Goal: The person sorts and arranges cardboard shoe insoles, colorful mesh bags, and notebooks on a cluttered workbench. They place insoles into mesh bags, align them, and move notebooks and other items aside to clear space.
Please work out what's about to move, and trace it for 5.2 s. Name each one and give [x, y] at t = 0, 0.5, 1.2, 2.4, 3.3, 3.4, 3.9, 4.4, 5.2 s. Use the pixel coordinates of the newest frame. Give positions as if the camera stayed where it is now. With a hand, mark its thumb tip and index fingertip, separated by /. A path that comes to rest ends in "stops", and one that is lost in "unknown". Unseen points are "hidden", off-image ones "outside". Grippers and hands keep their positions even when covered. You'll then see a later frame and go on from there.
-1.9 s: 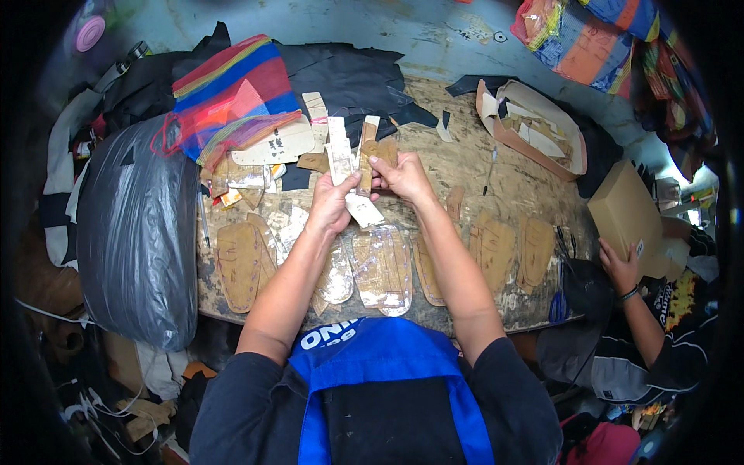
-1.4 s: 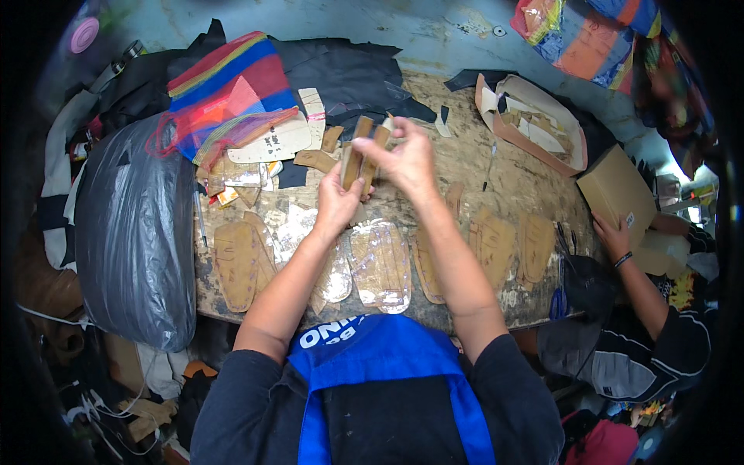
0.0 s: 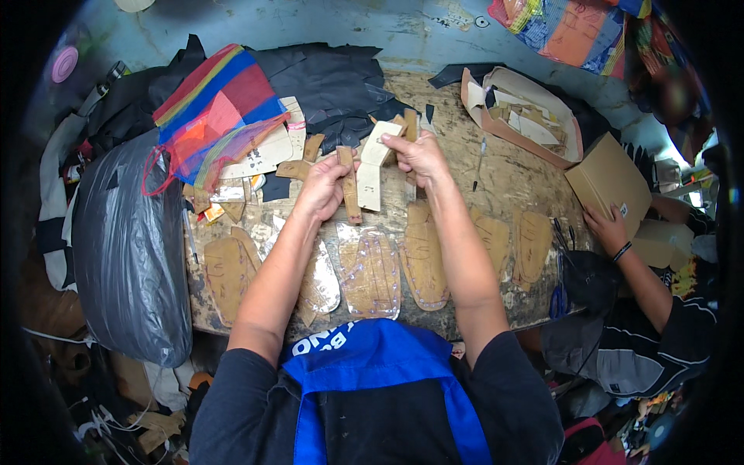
striped mesh bag: [219, 114] [219, 114] [219, 114] [219, 114] [221, 118] [221, 115] [225, 125] [227, 129] [242, 137]
bundle of brown cardboard strips: [409, 139] [410, 146] [414, 169] [383, 154] [437, 179] [439, 179] [360, 139] [369, 149] [382, 184]
bundle of white-faced cardboard strips: [350, 184] [361, 186] [343, 195] [289, 187] [306, 119] [304, 107] [280, 105] [268, 152] hidden
curved cardboard strip with pink marks: [293, 119] [293, 119] [293, 119] [293, 119] [319, 134] [321, 135] [334, 143] [338, 122] [379, 134]
small curved brown cardboard pieces: [295, 169] [295, 169] [295, 169] [361, 182] [371, 182] stops
left hand: [349, 160]/[355, 152] [377, 172]/[374, 153] [340, 154]/[343, 158] [273, 176]/[291, 158] [308, 134]/[290, 117] [310, 128]/[290, 113] [295, 112]/[293, 114] [247, 143]/[276, 132] [219, 205]/[209, 190]
right hand: [383, 137]/[391, 135] [383, 137]/[398, 140] [390, 149]/[389, 151] [364, 183]/[370, 159] [431, 164]/[427, 155] [432, 163]/[429, 155] [341, 160]/[360, 155] [338, 146]/[351, 134] [352, 158]/[362, 158]

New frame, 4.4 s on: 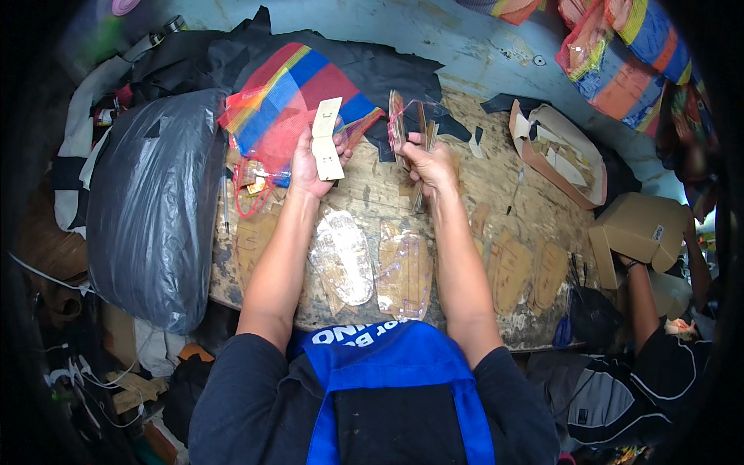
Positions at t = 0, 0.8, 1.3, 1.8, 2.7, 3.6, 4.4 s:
striped mesh bag: [291, 107] [298, 118] [304, 124] [350, 162] [479, 221] [454, 211] [425, 180]
bundle of brown cardboard strips: [424, 157] [436, 192] [450, 207] [446, 208] [466, 200] [478, 173] hidden
curved cardboard strip with pink marks: [396, 126] [438, 145] [439, 175] [423, 200] hidden hidden hidden
left hand: [308, 125]/[339, 121] [261, 180]/[254, 163] [259, 170]/[258, 157] [297, 109]/[298, 135] [494, 349]/[506, 291] [438, 281]/[442, 253] [407, 234]/[433, 212]
right hand: [397, 148]/[409, 139] [414, 162]/[420, 164] [436, 190]/[430, 190] [433, 211]/[425, 200] [469, 165]/[476, 159] [490, 157]/[479, 157] [444, 131]/[440, 127]

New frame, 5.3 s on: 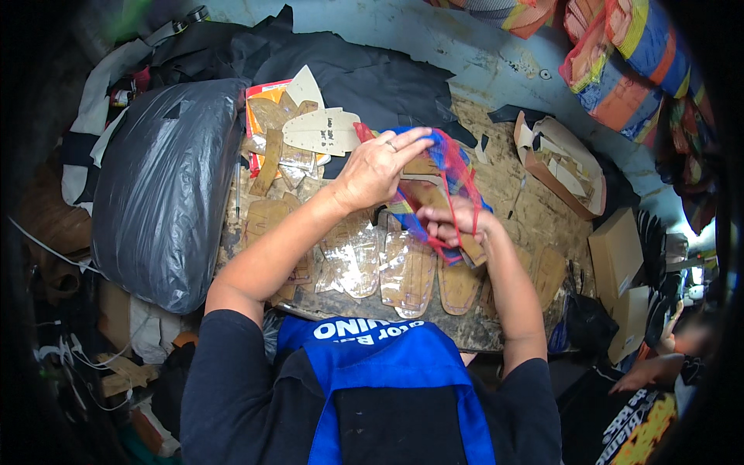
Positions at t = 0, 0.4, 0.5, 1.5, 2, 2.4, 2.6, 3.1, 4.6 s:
striped mesh bag: [428, 180] [420, 190] [424, 187] [433, 198] [407, 207] [421, 170] [437, 155] [390, 164] [433, 155]
bundle of brown cardboard strips: [451, 221] [461, 205] [466, 189] [311, 230] [443, 167] [467, 140] [499, 102] [434, 148] [471, 114]
white and brown insole pattern with writing: [322, 131] [322, 131] [322, 131] [322, 131] [322, 131] [335, 131] [331, 130] [326, 133] [364, 147]
left hand: [395, 166]/[429, 139] [394, 169]/[421, 137] [404, 172]/[426, 135] [471, 160]/[464, 161] [426, 168]/[426, 158] [338, 141]/[335, 131] [315, 139]/[310, 105] [312, 136]/[303, 117] [344, 130]/[333, 81]
right hand: [424, 211]/[422, 217] [524, 203]/[435, 210] [539, 190]/[446, 172] [280, 196]/[272, 209] [434, 193]/[465, 155] [451, 153]/[452, 159] [474, 108]/[470, 114] [411, 144]/[410, 144] [454, 112]/[445, 120]

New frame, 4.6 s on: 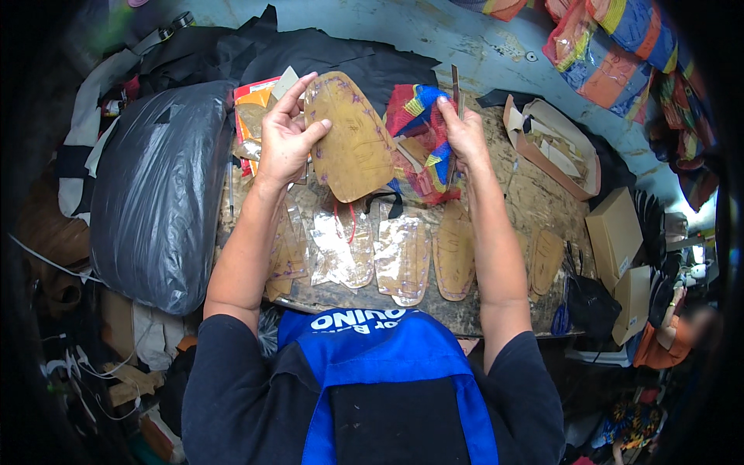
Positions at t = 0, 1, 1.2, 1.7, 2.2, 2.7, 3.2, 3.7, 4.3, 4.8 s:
striped mesh bag: [421, 142] [406, 141] [400, 144] [395, 145] [404, 143] [425, 130] [408, 138] [419, 124] [407, 137] [406, 144]
bundle of brown cardboard strips: [457, 99] [469, 93] [458, 98] [446, 101] [423, 130] [497, 78] [448, 95] [444, 106] [441, 110] [447, 101]
white and brown insole pattern with writing: [349, 136] [403, 144] [403, 144] [403, 144] hidden hidden hidden hidden hidden hidden
long bent brown cardboard strip: hidden [297, 147] [260, 144] [282, 110] [386, 161] hidden hidden hidden hidden hidden
flared brown cardboard pattern: hidden hidden [289, 149] [289, 149] [289, 149] [293, 132] [292, 84] [404, 176] hidden hidden
left hand: [329, 121]/[315, 74] [288, 168]/[274, 137] [262, 171]/[253, 155] [286, 117]/[307, 99] [388, 156]/[396, 156] [322, 139]/[295, 118] [262, 101]/[266, 90] [393, 157]/[396, 153] [420, 117]/[411, 106] [325, 124]/[273, 100]
right hand: [439, 98]/[431, 106] [448, 102]/[446, 103] [436, 105]/[434, 106] [424, 109]/[423, 112] [407, 134]/[407, 136] [477, 82]/[469, 84] [430, 104]/[428, 107] [426, 109]/[423, 110] [422, 114]/[418, 115] [430, 105]/[428, 108]

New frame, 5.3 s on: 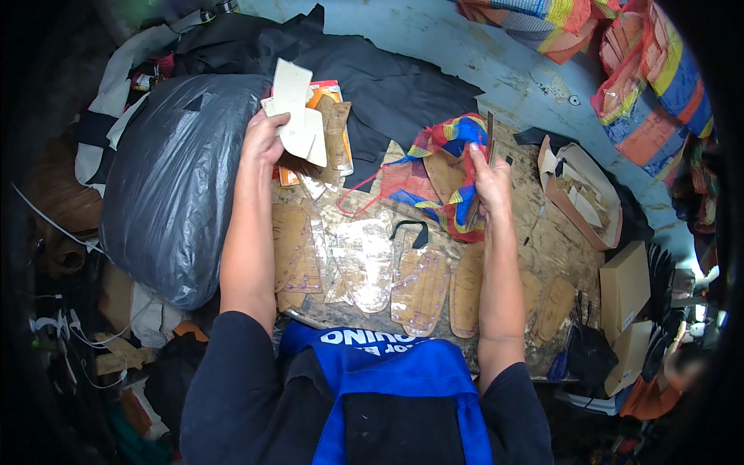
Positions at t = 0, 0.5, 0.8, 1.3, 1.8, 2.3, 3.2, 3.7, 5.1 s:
striped mesh bag: [439, 174] [455, 173] [436, 168] [434, 173] [433, 173] [449, 169] [448, 158] [424, 121] [440, 145]
bundle of brown cardboard strips: [489, 142] [469, 158] [456, 158] [480, 154] [484, 144] [485, 133] [511, 102] [495, 157] [425, 263]
pointed white cardboard pattern: [295, 114] [418, 185] [437, 174] [441, 172] [441, 172] [441, 172] hidden hidden hidden
curved brown cardboard pattern pieces: [332, 134] [332, 134] [332, 134] [328, 121] [328, 94] [389, 107] hidden hidden hidden
left hand: [288, 114]/[289, 97] [419, 168]/[426, 151] [440, 163]/[427, 145] [333, 137]/[306, 127] [319, 93]/[322, 90] [374, 113]/[371, 98] [456, 112]/[455, 116] [379, 91]/[378, 99] [420, 276]/[424, 272]
right hand: [472, 145]/[467, 147] [457, 163]/[454, 162] [441, 157]/[436, 156] [462, 149]/[457, 153] [465, 146]/[461, 151] [472, 132]/[463, 143] [499, 108]/[499, 108] [521, 118]/[484, 129] [430, 239]/[438, 207]

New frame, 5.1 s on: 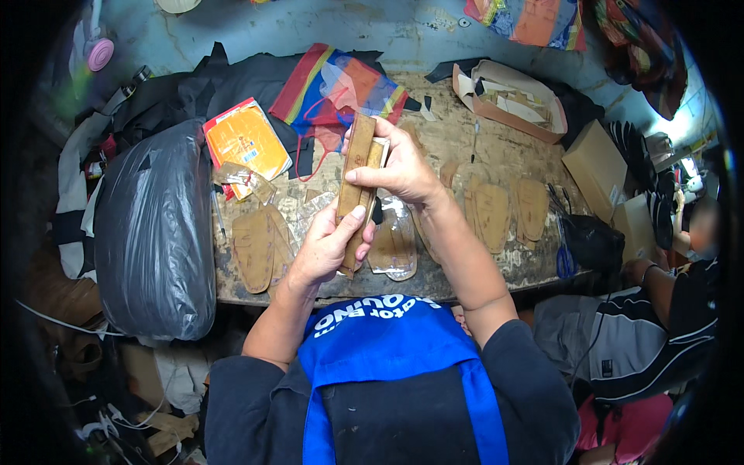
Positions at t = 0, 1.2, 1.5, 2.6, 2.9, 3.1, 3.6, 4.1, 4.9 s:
bundle of brown cardboard strips: [360, 192] [318, 197] [310, 186] [316, 179] [328, 172] [326, 175] [349, 185] [376, 193] [369, 171]
brown cardboard strip: hidden hidden hidden [501, 184] [488, 209] stops
brown cardboard strip: hidden hidden hidden hidden hidden hidden hidden [496, 176] [495, 210]
left hand: [362, 206]/[368, 204] [319, 202]/[324, 183] [321, 201]/[317, 169] [346, 214]/[332, 183] [360, 211]/[345, 178] [362, 213]/[347, 178] [376, 227]/[362, 187] [386, 231]/[380, 194] [364, 204]/[372, 185]
right hand: [350, 168]/[348, 141] [432, 199]/[436, 182] [349, 231]/[355, 206] [502, 205]/[503, 200] [490, 216]/[499, 208] [420, 211]/[426, 194] [373, 205]/[377, 192] [500, 196]/[503, 188] [383, 205]/[381, 192]

